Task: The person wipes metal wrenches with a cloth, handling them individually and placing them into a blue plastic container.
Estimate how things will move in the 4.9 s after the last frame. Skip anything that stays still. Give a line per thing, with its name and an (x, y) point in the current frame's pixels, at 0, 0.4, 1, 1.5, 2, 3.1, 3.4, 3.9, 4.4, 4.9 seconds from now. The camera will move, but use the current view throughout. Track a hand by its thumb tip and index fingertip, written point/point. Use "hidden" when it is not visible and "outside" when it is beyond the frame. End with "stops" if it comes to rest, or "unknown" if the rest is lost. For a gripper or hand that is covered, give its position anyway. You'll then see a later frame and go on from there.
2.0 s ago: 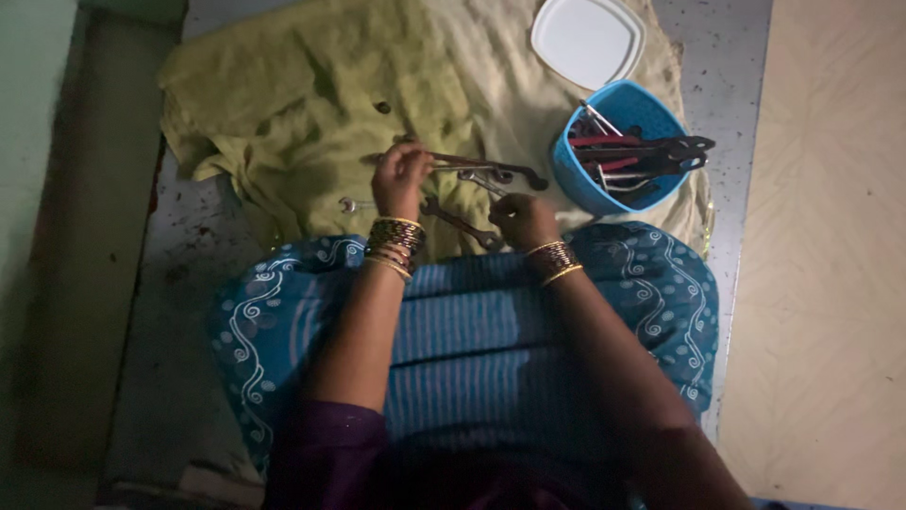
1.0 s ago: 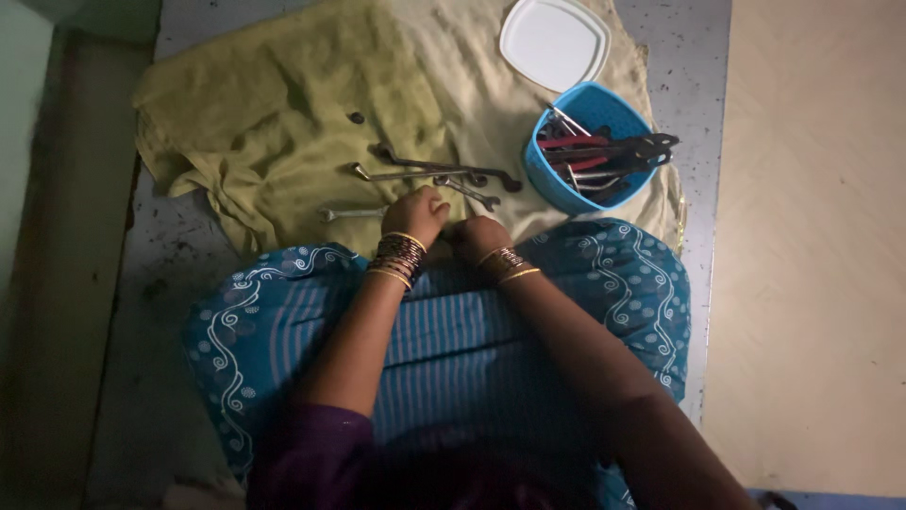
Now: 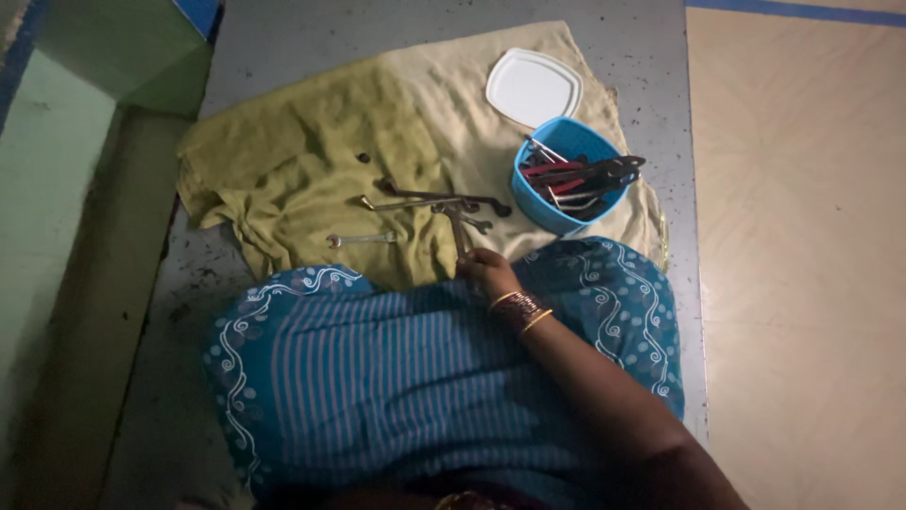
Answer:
rusty open-ended wrench: (462, 246) (454, 234) (456, 206) (434, 201) hidden (442, 202) (450, 201) (452, 198) (460, 204) (433, 205)
small green cloth scrap: (473, 286) (468, 279) (475, 269) hidden hidden (443, 220) (454, 209) (455, 205) (468, 189) (434, 207)
left hand: (536, 331)/(521, 275) (516, 370)/(522, 324) (414, 220)/(435, 196) (402, 210)/(431, 175) (411, 217)/(448, 192) (400, 195)/(433, 174) (415, 197)/(453, 172) (444, 219)/(450, 179) (473, 243)/(456, 179) (452, 225)/(435, 176)
right hand: (462, 262)/(462, 264) (459, 252)/(459, 254) (459, 229)/(452, 236) (441, 242)/(443, 244) (450, 198)/(444, 169) (444, 228)/(448, 215) (454, 217)/(454, 202) (456, 215)/(458, 208) (471, 196)/(476, 187) (443, 213)/(445, 196)

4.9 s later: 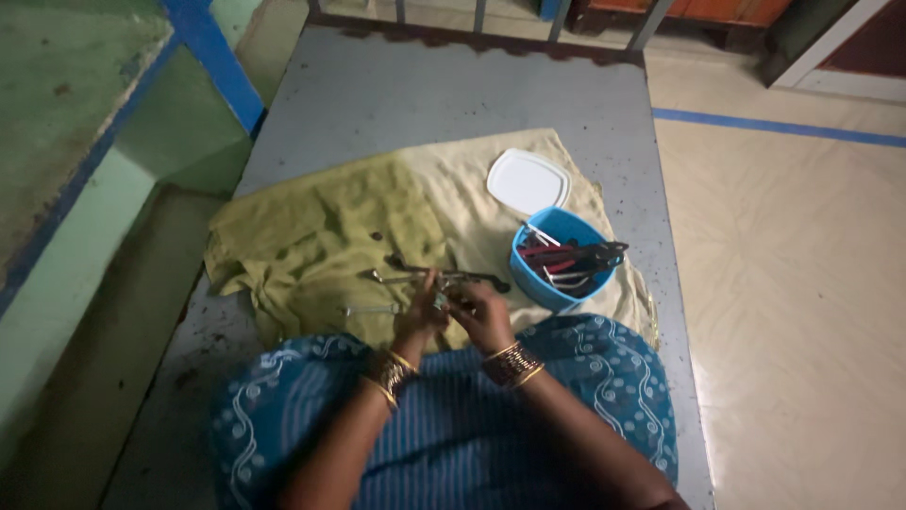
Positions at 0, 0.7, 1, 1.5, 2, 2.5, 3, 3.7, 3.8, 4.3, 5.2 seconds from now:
rusty open-ended wrench: (440, 299) (448, 307) (454, 312) (445, 307) (442, 306) (458, 308) (439, 296) (445, 296) (443, 297) (468, 317) (449, 310)
small green cloth scrap: (442, 302) (456, 301) (458, 299) (449, 303) (448, 304) (463, 292) (449, 302) (450, 309) (449, 310) (468, 280) (451, 325)
left hand: (459, 315)/(441, 265) (467, 326)/(445, 281) (463, 339)/(451, 289) (459, 325)/(442, 281) (463, 321)/(439, 275) (474, 335)/(454, 278) (459, 315)/(427, 273) (459, 325)/(434, 269) (467, 325)/(434, 268) (480, 362)/(454, 276) (479, 352)/(440, 270)
right hand: (450, 307)/(452, 290) (461, 310)/(465, 297) (463, 306)/(465, 295) (457, 311)/(456, 299) (455, 310)/(454, 298) (466, 297)/(468, 290) (458, 312)/(454, 300) (456, 311)/(455, 301) (456, 317)/(450, 307) (475, 290)/(474, 280) (463, 321)/(453, 312)

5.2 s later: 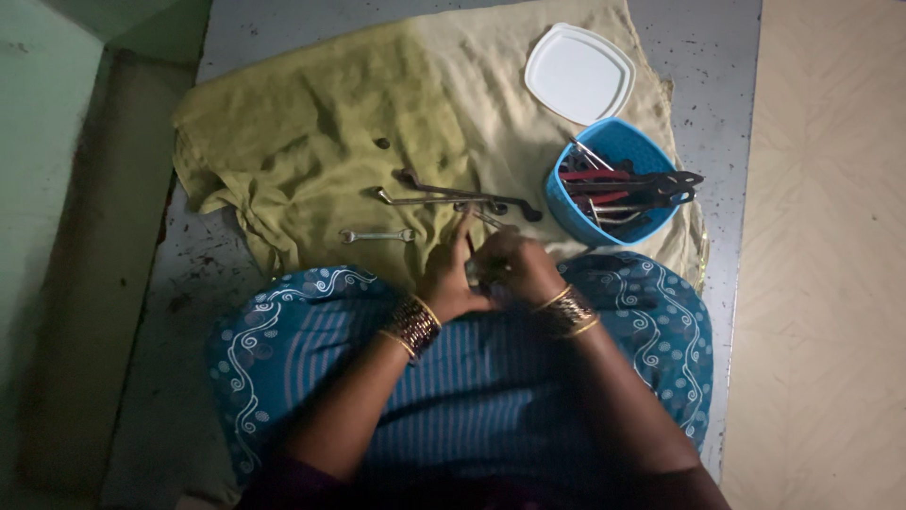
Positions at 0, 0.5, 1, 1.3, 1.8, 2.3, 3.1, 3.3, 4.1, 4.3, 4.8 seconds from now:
rusty open-ended wrench: (473, 254) (472, 253) (475, 257) (467, 252) (494, 275) (491, 274) (474, 254) (473, 255) (477, 255) (492, 271) (488, 269)
small green cloth scrap: (474, 272) (475, 267) (475, 271) (476, 274) hidden hidden (480, 277) (474, 272) (478, 273) (481, 262) (487, 236)
left hand: (504, 305)/(466, 206) (493, 292)/(467, 202) (496, 300)/(475, 212) (496, 295)/(462, 204) (515, 333)/(490, 224) (513, 328)/(489, 221) (498, 304)/(464, 206) (503, 302)/(465, 204) (508, 307)/(470, 204) (513, 326)/(483, 218) (509, 316)/(472, 212)
right hand: (488, 268)/(478, 257) (488, 268)/(481, 258) (485, 266)/(479, 256) (486, 276)/(479, 266) (498, 230)/(499, 218) (495, 240)/(495, 227) (494, 280)/(487, 270) (492, 277)/(482, 264) (492, 269)/(486, 258) (489, 245)/(493, 232) (499, 239)/(497, 230)

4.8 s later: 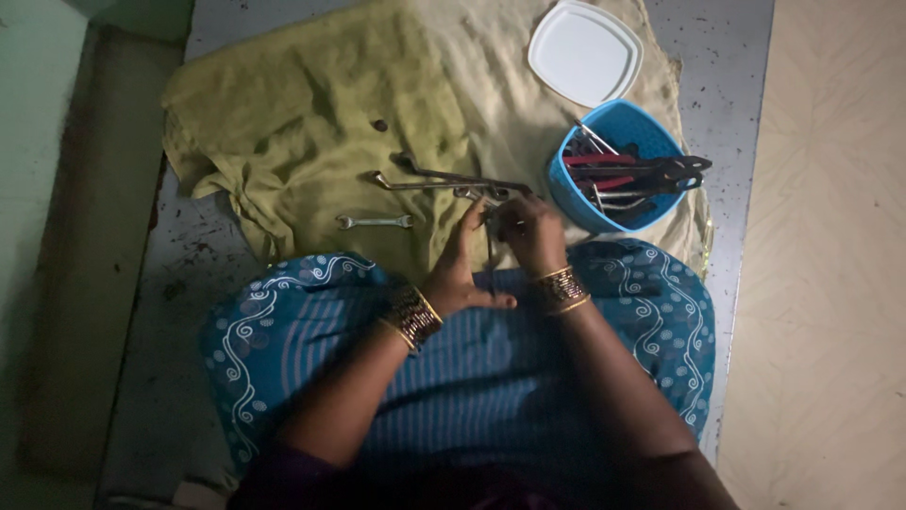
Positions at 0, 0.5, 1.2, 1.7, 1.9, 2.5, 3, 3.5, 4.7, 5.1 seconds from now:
rusty open-ended wrench: (490, 255) (484, 253) (476, 246) (490, 265) (463, 233) (472, 241) (496, 256) (476, 226) (478, 240) (495, 227)
small green cloth scrap: (490, 221) (477, 235) (474, 246) (473, 253) (472, 256) (469, 242) (471, 247) (473, 253) (478, 226) (494, 216)
left hand: (511, 303)/(475, 196) (510, 292)/(470, 188) (506, 289)/(471, 194) (511, 313)/(497, 212) (497, 274)/(456, 182) (505, 277)/(452, 187) (507, 312)/(491, 201) (489, 271)/(452, 185) (497, 273)/(482, 201) (510, 274)/(493, 206)
right hand: (501, 224)/(500, 215) (495, 242)/(486, 231) (488, 260)/(480, 246) (493, 238)/(492, 229) (488, 259)/(480, 248) (482, 239)/(479, 232) (510, 210)/(511, 201) (488, 254)/(482, 247) (491, 235)/(486, 228) (512, 225)/(513, 219)

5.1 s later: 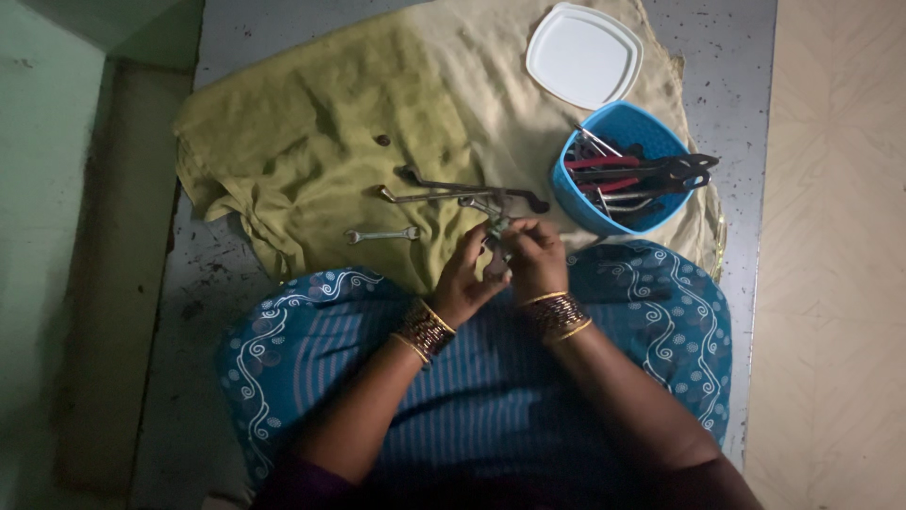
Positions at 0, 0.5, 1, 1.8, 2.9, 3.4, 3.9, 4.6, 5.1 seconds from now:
rusty open-ended wrench: (498, 238) (509, 245) (496, 261) (499, 265) (472, 240) (469, 245) (469, 245) (493, 265) (492, 267)
small green cloth scrap: (497, 227) hidden hidden (489, 234) (477, 271) (484, 278) (492, 281) (486, 250) (480, 259)
left hand: (513, 285)/(495, 218) (508, 298)/(488, 205) (504, 307)/(494, 211) (511, 311)/(486, 206) (502, 295)/(454, 192) (498, 289)/(441, 192) (503, 289)/(440, 194) (512, 313)/(464, 203) (517, 312)/(465, 202)
right hand: (515, 235)/(516, 228) (510, 239)/(514, 232) (495, 258)/(497, 242) (506, 240)/(504, 226) (495, 269)/(489, 257) (497, 274)/(493, 266) (500, 275)/(494, 266) (493, 259)/(492, 249) (492, 258)/(490, 250)

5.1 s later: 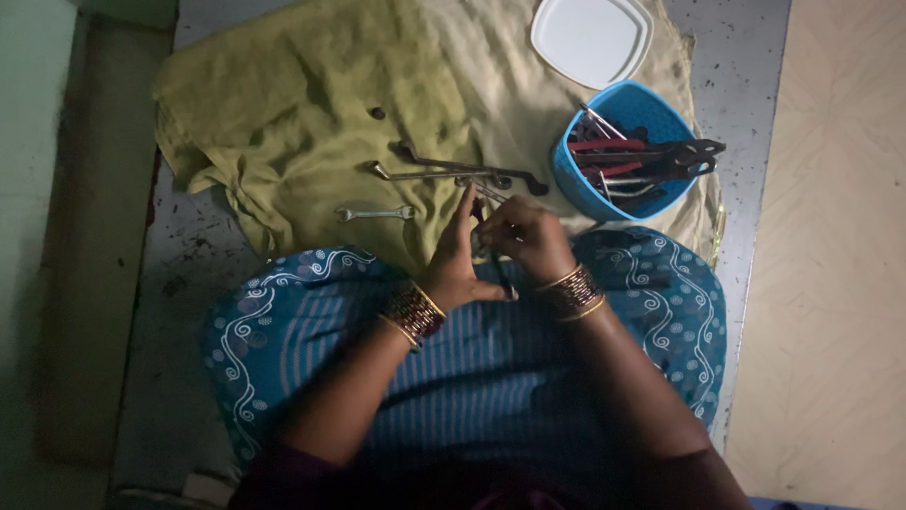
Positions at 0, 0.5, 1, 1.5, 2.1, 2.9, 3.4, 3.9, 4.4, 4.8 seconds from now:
rusty open-ended wrench: (491, 248) (498, 261) (479, 227) (504, 263) (497, 258) (486, 243) (468, 223) (498, 254) (480, 235) (474, 236)
small green cloth scrap: (478, 239) (483, 248) (487, 257) hidden hidden (473, 229) (491, 261) (484, 217) (471, 240) (482, 220)
left hand: (514, 295)/(466, 179) (505, 309)/(486, 199) (507, 274)/(455, 172) (511, 314)/(500, 201) (508, 313)/(488, 197) (508, 288)/(464, 176) (505, 267)/(440, 163) (506, 311)/(475, 185) (495, 271)/(481, 201) (464, 283)/(477, 190)
right hand: (491, 238)/(489, 230) (491, 232)/(494, 223) (497, 247)/(495, 238) (506, 209)/(513, 200) (499, 218)/(502, 210) (481, 241)/(484, 222) (500, 261)/(494, 251) (494, 214)/(503, 207) (487, 234)/(488, 221) (495, 223)/(494, 212)

